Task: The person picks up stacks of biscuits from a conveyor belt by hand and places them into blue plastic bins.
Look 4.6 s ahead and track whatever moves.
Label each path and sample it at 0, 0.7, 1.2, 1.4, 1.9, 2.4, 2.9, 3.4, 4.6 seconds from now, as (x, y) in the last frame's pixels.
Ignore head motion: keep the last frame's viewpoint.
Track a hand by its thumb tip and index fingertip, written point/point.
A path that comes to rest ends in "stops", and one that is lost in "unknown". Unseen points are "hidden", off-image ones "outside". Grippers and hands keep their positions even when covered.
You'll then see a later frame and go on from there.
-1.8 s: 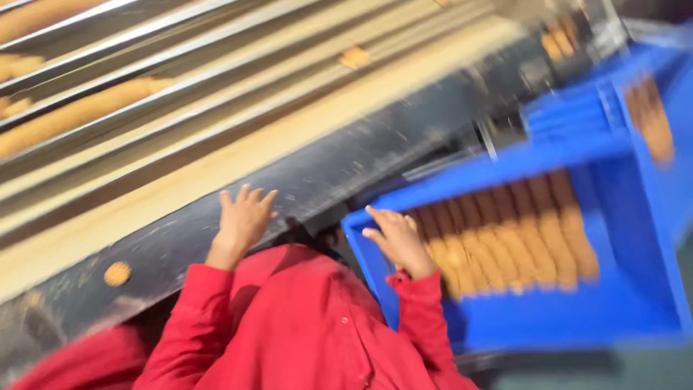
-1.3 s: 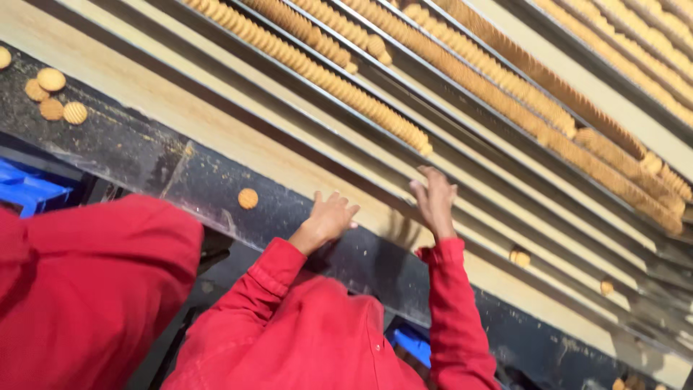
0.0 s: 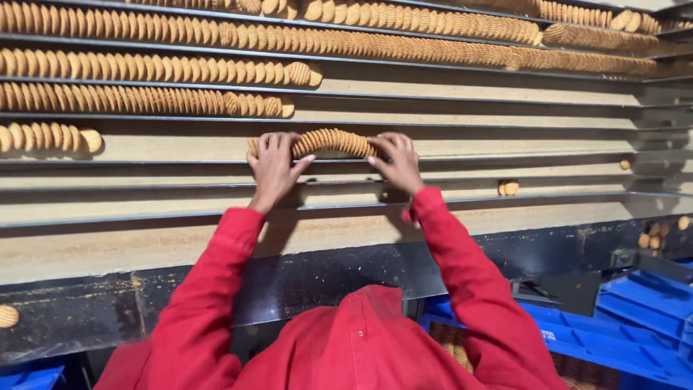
stack of biscuits: (323, 141) (570, 352) outside outside outside hidden hidden hidden hidden
stack of biscuits: hidden hidden hidden hidden hidden (337, 105) (288, 94) (287, 96) (506, 386)
left hand: (312, 158)/(298, 137) (509, 318)/(535, 306) (633, 377)/(664, 385) (622, 351)/(653, 368) (502, 348)/(522, 357) (368, 258)/(388, 241) (276, 126)/(252, 110) (253, 93)/(241, 76) (466, 362)/(482, 361)
right hand: (362, 163)/(366, 137) (522, 351)/(549, 349) outside outside (551, 364)/(559, 357) (445, 244)/(441, 236) (363, 98)/(372, 86) (350, 94)/(356, 76) (448, 385)/outside

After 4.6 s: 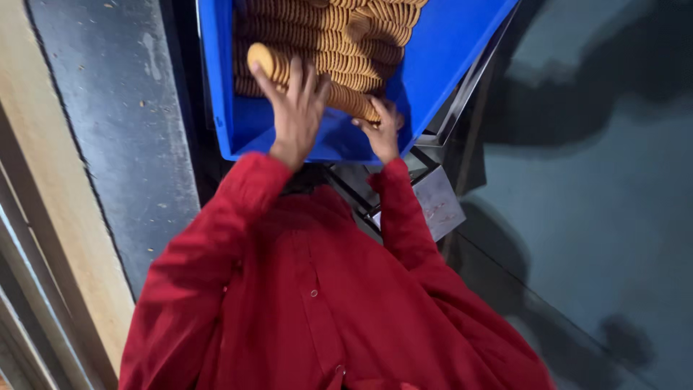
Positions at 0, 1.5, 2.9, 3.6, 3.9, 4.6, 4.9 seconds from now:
stack of biscuits: hidden outside (307, 112) (237, 183) hidden hidden hidden
stack of biscuits: hidden (5, 310) (5, 310) (5, 310) (5, 310) outside outside
left hand: (311, 106)/(317, 78) outside (285, 124)/(290, 103) (151, 235)/(132, 212) outside outside outside
right hand: (348, 120)/(364, 97) outside (336, 128)/(352, 102) (97, 145)/(73, 145) outside outside outside

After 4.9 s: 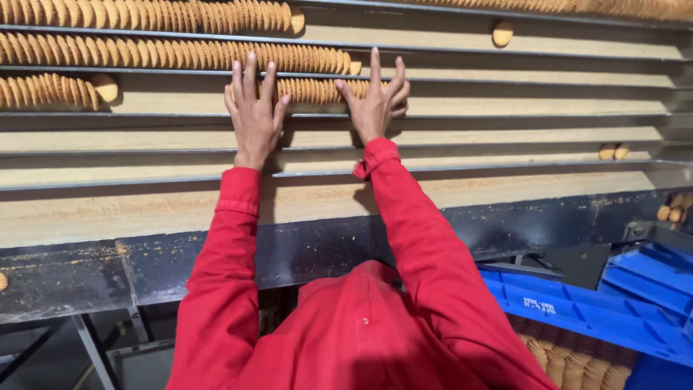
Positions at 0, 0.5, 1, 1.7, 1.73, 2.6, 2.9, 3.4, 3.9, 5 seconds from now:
stack of biscuits: (314, 91) (315, 95) (473, 305) hidden hidden hidden hidden hidden hidden hidden
stack of biscuits: hidden hidden hidden hidden hidden (264, 42) (272, 44) (373, 135) (499, 324) hidden
left hand: (288, 96)/(273, 67) (301, 115)/(295, 85) (497, 319)/(516, 321) (452, 284)/(482, 279) (443, 269)/(473, 262) (212, 21)/(193, 30) (236, 64)/(220, 40) (338, 144)/(340, 115) (496, 323)/(513, 323) (387, 114)/(392, 88)
right hand: (338, 86)/(371, 55) (331, 120)/(344, 91) (485, 339)/(508, 348) (543, 278)/(548, 270) (535, 254)/(539, 246) (346, 35)/(356, 17) (317, 76)/(320, 42) (393, 160)/(410, 133) (481, 343)/(500, 349) outside

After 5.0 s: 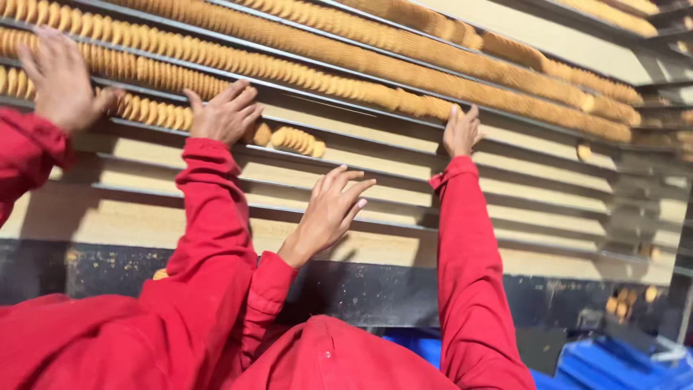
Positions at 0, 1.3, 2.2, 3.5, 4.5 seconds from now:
stack of biscuits: (390, 99) (304, 78) outside hidden hidden
stack of biscuits: hidden hidden hidden (237, 113) (330, 175)
left hand: (363, 201)/(372, 179) (291, 87)/(283, 66) outside (208, 88)/(171, 79) (298, 185)/(300, 157)
right hand: (457, 105)/(476, 100) (323, 102)/(337, 79) outside (313, 132)/(319, 123) (344, 203)/(367, 183)

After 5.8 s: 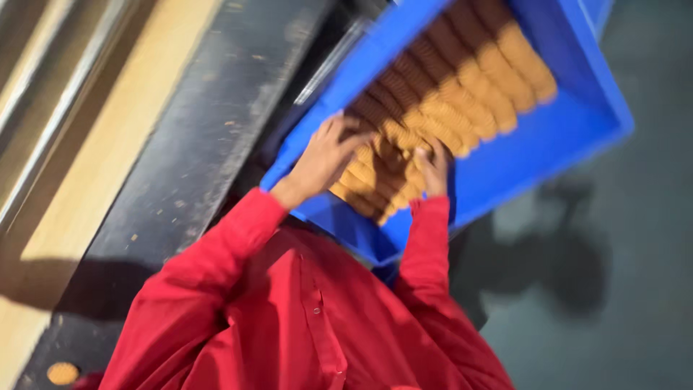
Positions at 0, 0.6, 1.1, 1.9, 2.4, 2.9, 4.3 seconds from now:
stack of biscuits: hidden outside outside outside outside (425, 121) hidden
left hand: (347, 159)/(363, 138) outside outside outside (57, 142)/(23, 111) (394, 118)/(413, 105) (140, 170)/(108, 129)
right hand: (412, 149)/(420, 135) outside outside outside (177, 136)/(179, 94) (414, 155)/(435, 143) (156, 184)/(112, 175)

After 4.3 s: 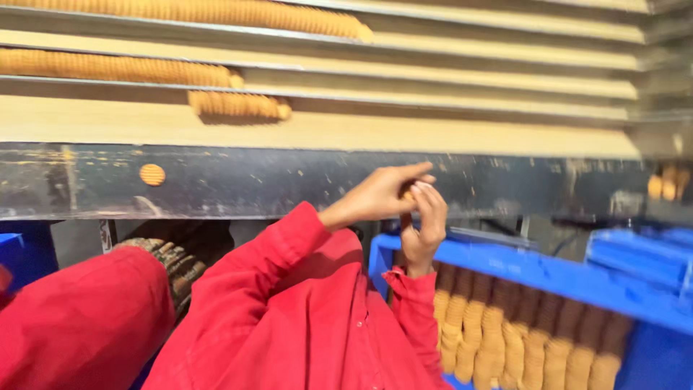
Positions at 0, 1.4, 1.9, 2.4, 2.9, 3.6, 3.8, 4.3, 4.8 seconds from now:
single round biscuit: (409, 195) (422, 67) stops
stack of biscuits: (298, 18) (270, 9) (325, 12) (522, 340) (509, 338) hidden hidden hidden hidden
stack of biscuits: (162, 70) (162, 70) (162, 70) hidden hidden (212, 54) (204, 55) (270, 67) (475, 217)
left hand: (420, 200)/(431, 164) outside (312, 34)/outside (515, 328)/(541, 342) (457, 303)/(489, 320) (227, 64)/(182, 51) (205, 59)/(182, 57) (279, 104)/(269, 83) (394, 180)/(410, 161)
right hand: (410, 210)/(416, 191) (325, 21)/outside (371, 41)/(389, 8) (497, 371)/outside (512, 384)/(523, 385) (334, 80)/(343, 69) (344, 86)/(347, 80) (342, 108)/(352, 86) (432, 220)/(459, 212)

